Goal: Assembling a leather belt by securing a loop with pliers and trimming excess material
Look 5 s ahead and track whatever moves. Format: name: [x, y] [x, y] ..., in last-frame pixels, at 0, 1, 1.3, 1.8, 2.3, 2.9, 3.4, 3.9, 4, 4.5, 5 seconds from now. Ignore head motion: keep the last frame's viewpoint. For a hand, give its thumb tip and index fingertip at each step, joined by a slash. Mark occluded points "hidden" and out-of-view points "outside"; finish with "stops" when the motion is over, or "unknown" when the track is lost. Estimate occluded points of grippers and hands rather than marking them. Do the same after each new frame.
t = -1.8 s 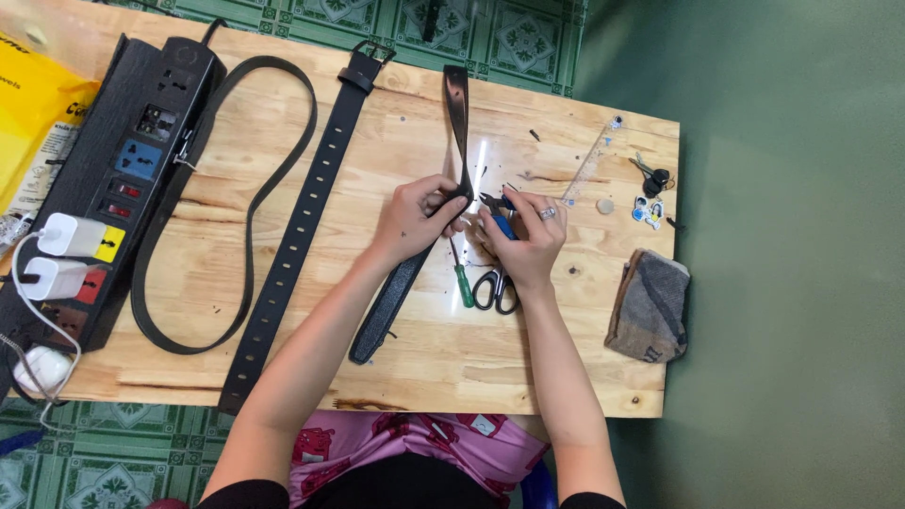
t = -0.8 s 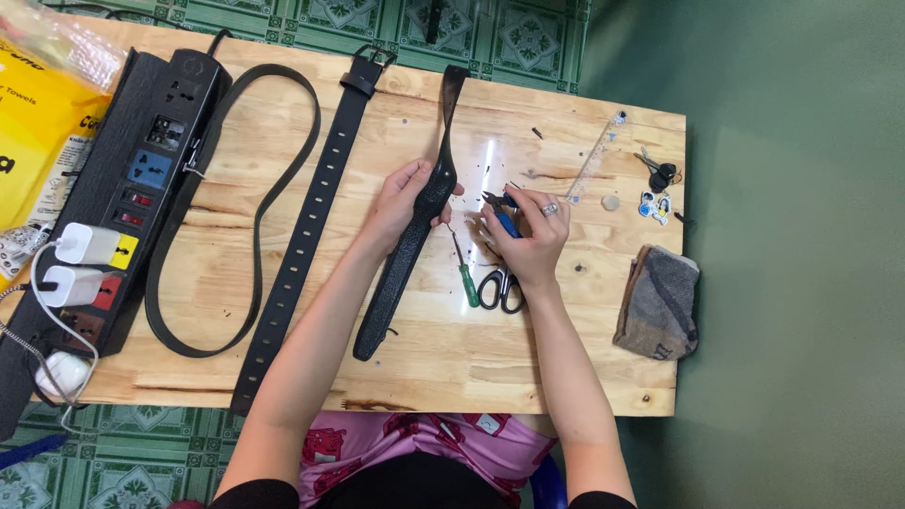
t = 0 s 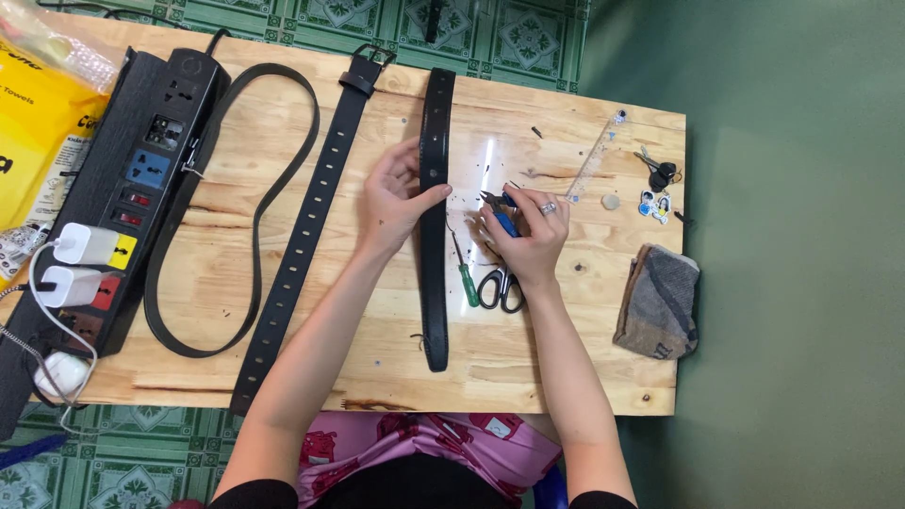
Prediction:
black leather belt strap without buckle: [433, 215] [434, 216] [433, 216] [433, 219] [432, 220] [438, 233] [432, 234] stops
blue-handled cutting pliers: [503, 212] [497, 217] [497, 217] [493, 219] [489, 216] [501, 225] [499, 228] [492, 229] [502, 227] [534, 205] [532, 205]
left hand: [453, 188]/[420, 138] [460, 189]/[452, 160] [457, 185]/[445, 153] [458, 188]/[449, 156] [452, 192]/[452, 159] [459, 206]/[458, 177] [453, 201]/[431, 156] [445, 189]/[450, 191] [442, 187]/[450, 191] [438, 183]/[442, 194] [441, 182]/[441, 198]
right hand: [482, 206]/[505, 187] [475, 210]/[494, 190] [475, 210]/[494, 191] [470, 212]/[490, 192] [464, 211]/[485, 191] [481, 222]/[498, 203] [485, 230]/[501, 203] [473, 231]/[495, 198] [482, 231]/[501, 197] [530, 214]/[522, 183] [530, 204]/[522, 184]

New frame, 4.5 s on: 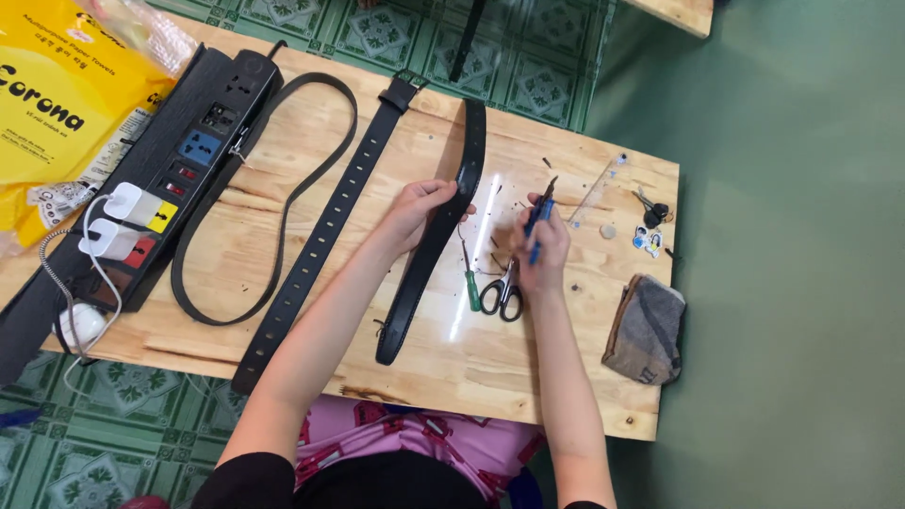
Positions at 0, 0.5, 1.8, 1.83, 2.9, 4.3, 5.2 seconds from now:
blue-handled cutting pliers: [540, 215] [539, 215] [487, 232] [487, 231] [493, 237] [497, 242] [496, 233]
left hand: [459, 185]/[460, 196] [461, 184]/[459, 199] [459, 198]/[453, 208] [460, 197]/[453, 208] [470, 210]/[466, 215] [468, 209]/[463, 218] [463, 195]/[458, 200]
right hand: [536, 222]/[531, 196] [537, 213]/[531, 196] [495, 231]/[486, 224] [493, 231]/[484, 223] [505, 228]/[491, 225] [494, 238]/[482, 229] [486, 232]/[488, 219]

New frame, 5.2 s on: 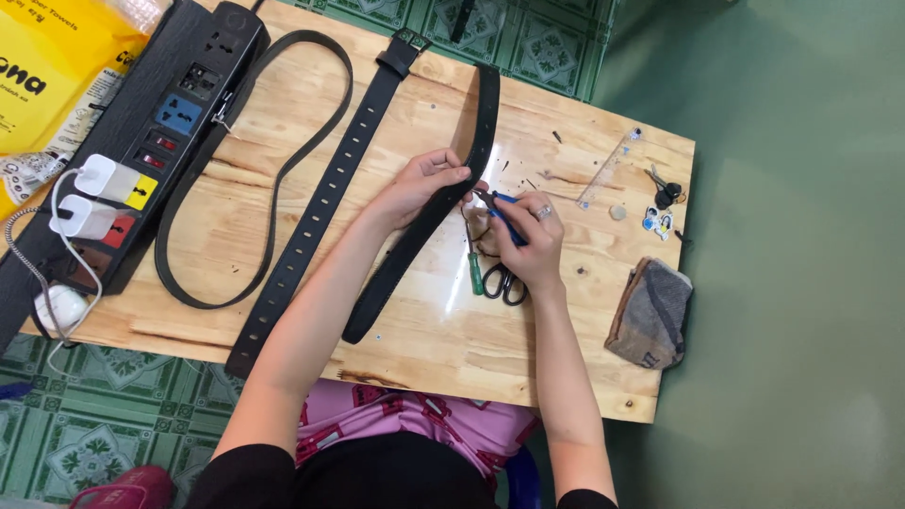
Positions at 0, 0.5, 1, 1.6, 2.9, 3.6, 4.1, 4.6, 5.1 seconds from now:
blue-handled cutting pliers: [503, 213] [518, 205] [515, 203] [515, 199] [528, 202] [516, 209] [516, 206] [520, 210] [506, 208]
left hand: [469, 172]/[463, 176] [468, 168]/[460, 174] [467, 164]/[458, 173] [461, 154]/[453, 166] [478, 188]/[463, 164] [473, 188]/[473, 177] [470, 182]/[471, 172] [474, 183]/[474, 171] [476, 190]/[475, 174]
right hand: [493, 212]/[495, 199] [505, 209]/[512, 200] [501, 205]/[509, 203] [499, 202]/[506, 199] [512, 202]/[523, 196] [523, 204]/[519, 198] [486, 221]/[514, 202] [506, 221]/[533, 173] [491, 208]/[507, 183]

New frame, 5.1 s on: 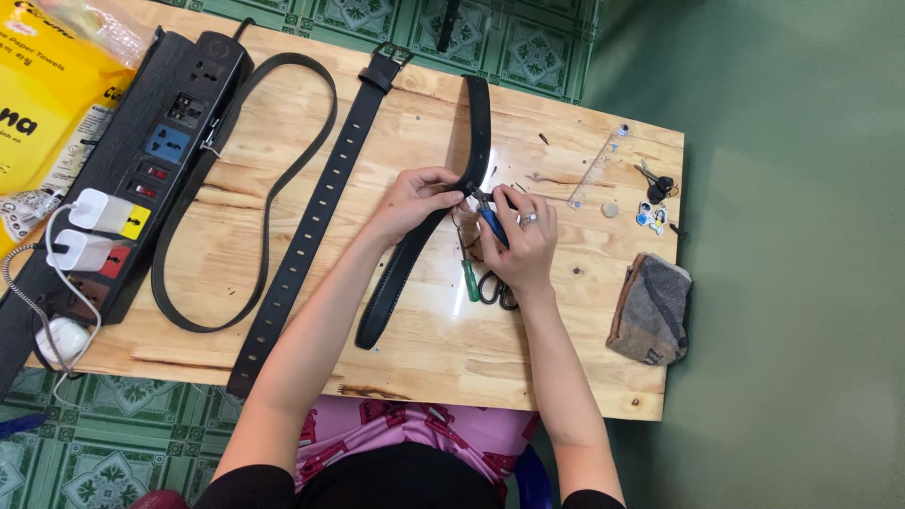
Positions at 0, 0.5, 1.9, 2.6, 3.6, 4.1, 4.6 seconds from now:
black leather belt strap without buckle: [437, 213] [439, 214] [441, 218] [444, 219] [454, 222] stops

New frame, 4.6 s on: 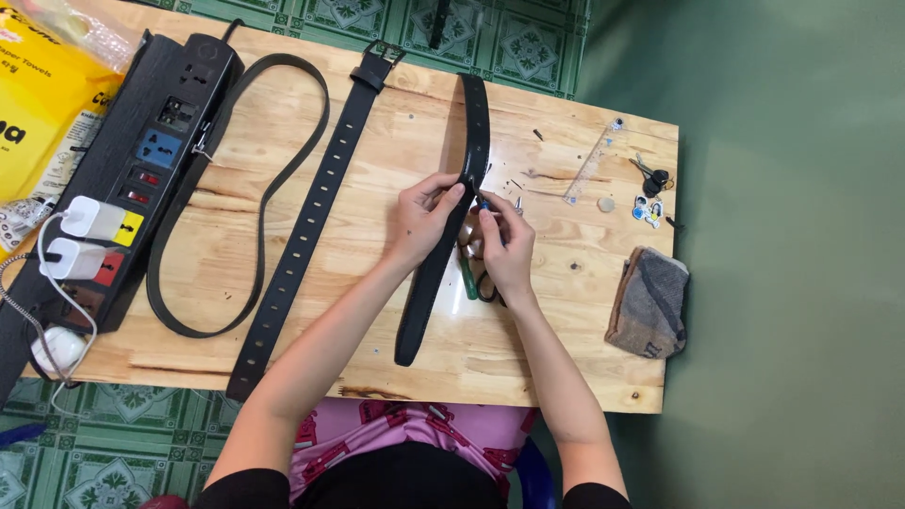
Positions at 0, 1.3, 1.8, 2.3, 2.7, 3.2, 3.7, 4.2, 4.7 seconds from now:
blue-handled cutting pliers: [489, 215] [495, 213] [494, 215] [494, 213] [498, 215] [498, 215] [501, 214] [509, 209] [499, 213]
right hand: [486, 209]/[479, 191] [481, 211]/[492, 186] [478, 212]/[494, 187] [481, 211]/[493, 190] [482, 211]/[493, 189] [481, 211]/[494, 189] [484, 207]/[496, 188] [497, 205]/[508, 186] [480, 208]/[493, 186]

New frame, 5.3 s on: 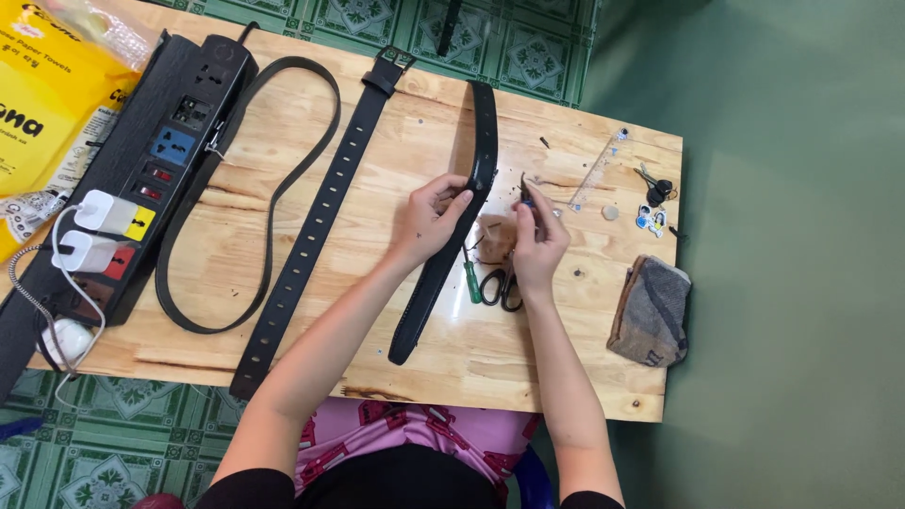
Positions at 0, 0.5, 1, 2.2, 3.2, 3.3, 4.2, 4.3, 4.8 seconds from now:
black leather belt strap without buckle: [461, 222] [463, 222] [460, 224] [438, 224] stops
blue-handled cutting pliers: [530, 208] [503, 217] [523, 211] [499, 215] [499, 215] [497, 217] [494, 216] [497, 214] [501, 213]
left hand: [468, 191]/[473, 183] [474, 195]/[477, 189] [464, 191]/[471, 185] [467, 190]/[462, 192] [475, 200]/[468, 180] [468, 193]/[466, 189] [469, 191]/[463, 196] [456, 181]/[455, 189] [448, 181]/[441, 148]
right hand: [522, 206]/[523, 186] [484, 212]/[496, 191] [512, 204]/[520, 186] [480, 214]/[489, 194] [481, 215]/[490, 198] [480, 216]/[485, 200] [476, 215]/[483, 202] [484, 211]/[492, 198] [484, 211]/[496, 196]

